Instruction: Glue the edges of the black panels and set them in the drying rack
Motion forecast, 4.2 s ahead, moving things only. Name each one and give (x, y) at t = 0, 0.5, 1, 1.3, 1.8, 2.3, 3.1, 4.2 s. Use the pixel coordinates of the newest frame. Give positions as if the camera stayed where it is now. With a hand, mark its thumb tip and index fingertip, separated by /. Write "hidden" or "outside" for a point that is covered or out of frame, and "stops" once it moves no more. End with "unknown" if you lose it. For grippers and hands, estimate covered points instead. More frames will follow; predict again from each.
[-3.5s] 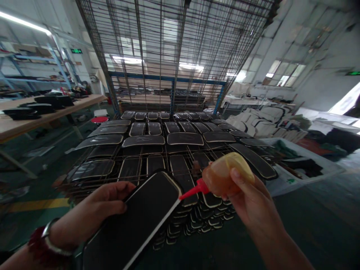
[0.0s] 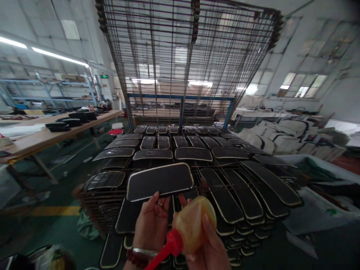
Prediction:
glue squeeze bottle with red nozzle: (192, 225) (198, 208) (179, 218) (213, 190) (225, 183) (227, 192) (209, 231) (202, 218)
black panel with white edging: (160, 181) (159, 196) (141, 220) (138, 227) (137, 238) (139, 245) (137, 252) (149, 223)
left hand: (161, 193)/(156, 193) (143, 225)/(145, 211) (140, 208)/(144, 197) (137, 221)/(142, 204) (137, 232)/(145, 213) (138, 239)/(148, 221) (140, 235)/(147, 213) (143, 213)/(146, 201)
right hand: (202, 214)/(191, 204) (199, 200)/(190, 195) (180, 201)/(173, 200) (217, 181)/(209, 175) (228, 177)/(227, 170) (232, 188)/(231, 185) (213, 227)/(213, 211) (209, 212)/(202, 205)

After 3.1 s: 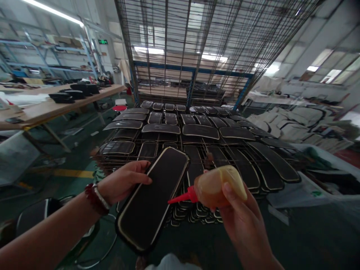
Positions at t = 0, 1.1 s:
glue squeeze bottle with red nozzle: (217, 187) (211, 179)
black panel with white edging: (154, 198) (160, 180)
left hand: (155, 186)/(160, 172) (155, 173)/(157, 164)
right hand: (222, 184)/(222, 173) (219, 173)/(211, 169)

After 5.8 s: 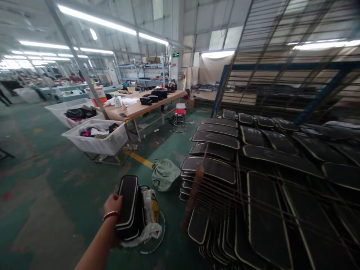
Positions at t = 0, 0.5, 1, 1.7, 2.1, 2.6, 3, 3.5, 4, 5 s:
black panel with white edging: (127, 200) (215, 222) hidden hidden hidden hidden hidden hidden hidden outside
left hand: (123, 194)/(121, 196) (211, 214)/(198, 192) unknown

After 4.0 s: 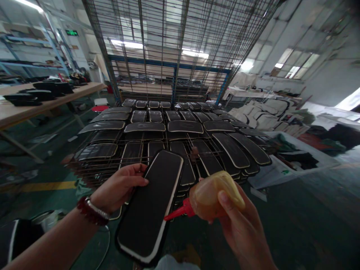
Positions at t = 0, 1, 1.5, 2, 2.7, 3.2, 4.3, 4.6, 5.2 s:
glue squeeze bottle with red nozzle: (214, 196) (226, 177) (219, 178) (225, 164) (197, 189) (187, 189) (226, 149) (220, 152) (219, 158)
black panel with white edging: (151, 205) (149, 174) (149, 173) (149, 172) (149, 160) (152, 169) (144, 198) (142, 198) (146, 200)
left hand: (152, 184)/(152, 173) (133, 168)/(134, 163) unknown
right hand: (220, 193)/(217, 183) (231, 174)/(228, 165) (224, 175)/(222, 169) (231, 160)/(229, 156) (206, 182)/(196, 176) (199, 179)/(185, 174) (236, 142)/(228, 141) (226, 146)/(223, 141) (225, 153)/(222, 153)

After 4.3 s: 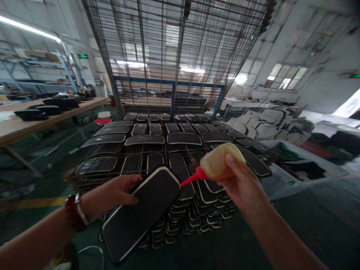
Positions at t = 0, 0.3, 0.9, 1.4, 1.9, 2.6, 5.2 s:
glue squeeze bottle with red nozzle: (220, 163) (215, 165) (215, 171) (210, 188) (203, 204) (201, 206) hidden
black panel with white edging: (142, 214) (140, 214) (143, 216) (144, 219) (145, 214) hidden (213, 164)
left hand: (143, 207)/(149, 189) (144, 208)/(150, 192) (148, 205)/(156, 190) (148, 203)/(155, 189) (148, 196)/(151, 183) unknown
right hand: (228, 156)/(222, 154) (219, 160)/(217, 155) (219, 166)/(218, 166) (215, 182)/(213, 179) (207, 198)/(205, 189) (206, 204)/(206, 193) unknown

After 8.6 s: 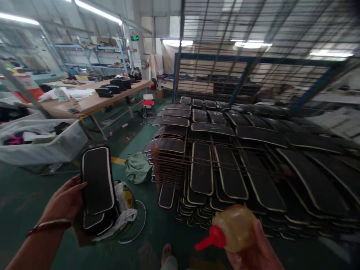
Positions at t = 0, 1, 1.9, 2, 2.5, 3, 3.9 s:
black panel with white edging: (98, 180) (243, 235) (241, 241) (240, 241) (235, 236) (232, 225) (240, 225)
left hand: (90, 183)/(92, 175) (290, 234)/(286, 228) (290, 236)/(290, 236) (291, 237)/(292, 238) (283, 231)/(284, 230) (274, 214)/(270, 210) (286, 211)/(264, 194)

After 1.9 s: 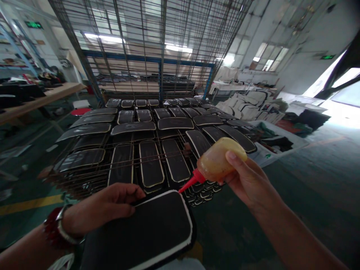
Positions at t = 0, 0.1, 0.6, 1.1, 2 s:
glue squeeze bottle with red nozzle: (219, 160) (220, 160) (225, 167) (229, 172) (221, 189)
black panel with white edging: (141, 232) (140, 233) (136, 233) (134, 223) (142, 221)
left hand: (142, 214)/(149, 212) (141, 215)/(149, 214) (137, 213)/(145, 210) (135, 201)/(141, 197) (144, 193)/(143, 184)
right hand: (226, 151)/(220, 152) (227, 152)/(220, 152) (233, 160)/(223, 160) (239, 164)/(227, 164) (231, 187)/(224, 182)

